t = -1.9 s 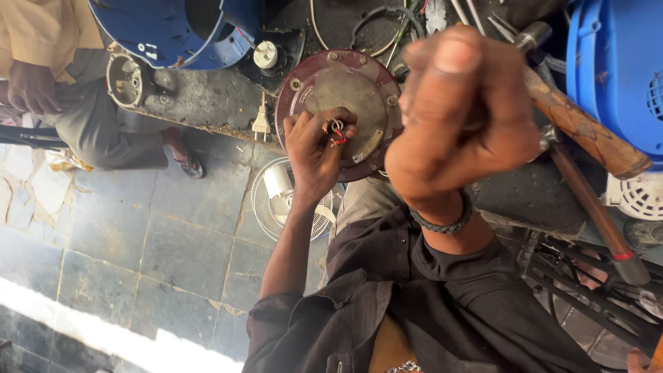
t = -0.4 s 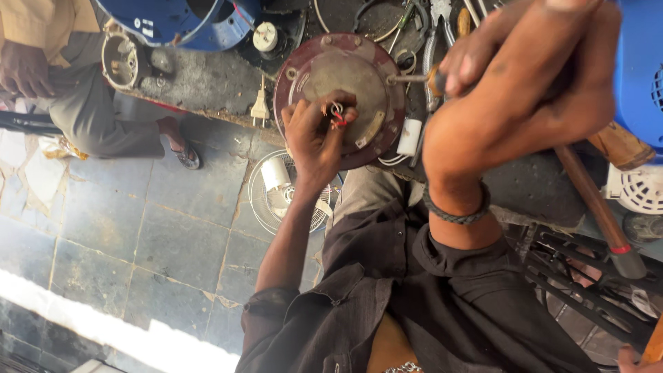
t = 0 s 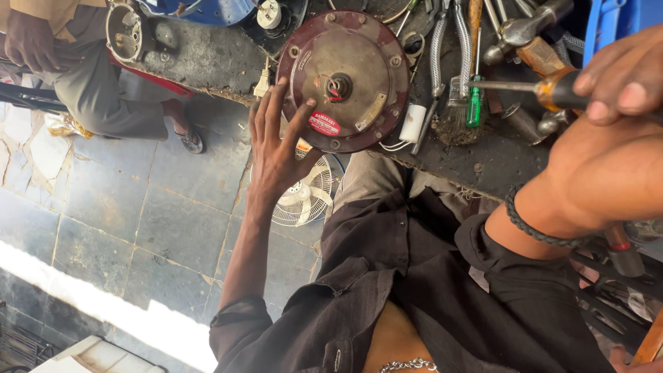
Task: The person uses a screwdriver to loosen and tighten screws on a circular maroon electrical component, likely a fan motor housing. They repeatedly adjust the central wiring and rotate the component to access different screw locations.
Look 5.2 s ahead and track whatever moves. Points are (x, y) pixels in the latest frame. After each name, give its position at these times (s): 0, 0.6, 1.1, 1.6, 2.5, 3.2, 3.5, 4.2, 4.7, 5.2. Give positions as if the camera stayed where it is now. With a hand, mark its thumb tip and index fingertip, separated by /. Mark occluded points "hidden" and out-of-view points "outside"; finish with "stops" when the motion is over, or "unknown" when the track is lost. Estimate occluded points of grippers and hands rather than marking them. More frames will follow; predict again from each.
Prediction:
screwdriver with black and orange handle: (552, 89) (429, 117) (403, 109) (372, 129) (418, 115) (425, 142) (447, 84) outside (447, 44) (447, 44)
ball-peen hammer with thick orange-brown wooden handle: (544, 60) (544, 60) (544, 60) (544, 60) (544, 60) (544, 60) (544, 60) (544, 60) (544, 60) (579, 81)
left hand: (331, 155)/(315, 101) (396, 124)/(396, 106) (393, 125)/(395, 109) (397, 130)/(389, 91) (401, 122)/(399, 95) (400, 130)/(389, 99) (397, 123)/(384, 91) (341, 92)/(349, 82) (356, 64)/(325, 13) (325, 65)/(320, 20)
right hand: (643, 62)/(585, 81) (474, 78)/(451, 90) (542, 94)/(493, 67) (431, 163)/(420, 172) (487, 99)/(455, 120) (466, 190)/(442, 195) (441, 155)/(419, 129) outside (540, 92)/(567, 67) (573, 102)/(593, 87)

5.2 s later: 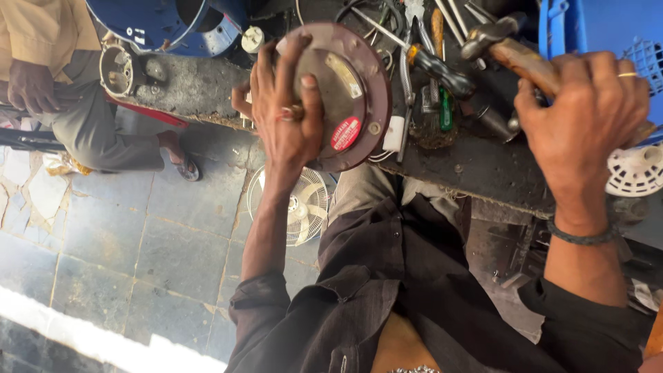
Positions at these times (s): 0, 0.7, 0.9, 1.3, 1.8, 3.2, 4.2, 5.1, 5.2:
round maroon fan motor housing: (329, 96) (317, 66) (310, 66) (310, 60) (312, 59) (331, 98) (327, 97) (332, 95) (325, 93)
ball-peen hammer with thick orange-brown wooden handle: (539, 73) (479, 121) (601, 116) (589, 114) (572, 112) (513, 57) stops
left hand: (307, 76)/(299, 36) (301, 53)/(325, 41) (302, 57)/(326, 47) (301, 48)/(326, 35) (305, 48)/(332, 34) (287, 102)/(290, 61) (212, 79)/(259, 110) (245, 46)/(288, 91) (269, 56)/(306, 91)
right hand: (545, 95)/(560, 79) (461, 145)/(459, 102) (523, 143)/(511, 104) (551, 130)/(552, 86) (458, 141)/(452, 117) (362, 78)/(360, 11) (355, 98)/(362, 40) (377, 89)/(380, 47) (375, 91)/(379, 51)

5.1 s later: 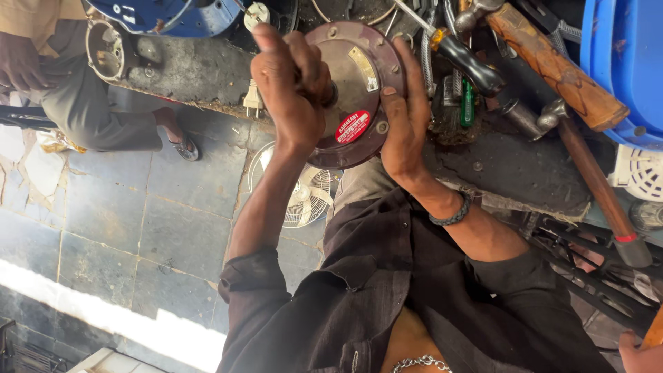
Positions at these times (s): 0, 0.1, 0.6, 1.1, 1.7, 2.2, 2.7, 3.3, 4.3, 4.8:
ball-peen hammer with thick orange-brown wooden handle: (543, 58) (543, 58) (528, 50) (536, 42) (403, 102) (443, 84) (407, 101) (427, 102) (527, 59) (523, 40)
left hand: (254, 39)/(297, 87) (281, 51)/(317, 88) (311, 107)/(312, 76) (300, 110)/(286, 106) (315, 86)/(287, 77) (318, 85)/(290, 74) (319, 85)/(293, 72) (313, 102)/(259, 79) (329, 101)/(345, 80) (346, 95)/(346, 78)
right hand: (392, 87)/(398, 42) (389, 88)/(395, 45) (520, 86)/(550, 53) (510, 88)/(530, 56) (409, 136)/(423, 73) (428, 125)/(441, 80) (417, 135)/(421, 74) (430, 134)/(447, 76) (508, 95)/(551, 39) (483, 83)/(502, 49)

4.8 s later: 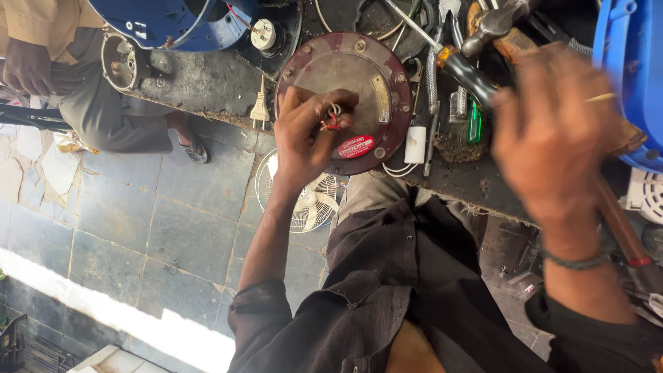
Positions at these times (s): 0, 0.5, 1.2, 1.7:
ball-peen hammer with thick orange-brown wooden handle: (534, 64) (554, 74) stops
left hand: (351, 113)/(351, 96) (350, 88)/(362, 108) (377, 119)/(350, 142) (367, 149)/(356, 63)
right hand: (493, 99)/(513, 67) (354, 150)/(370, 62) (351, 162)/(382, 79) (457, 116)/(485, 75)

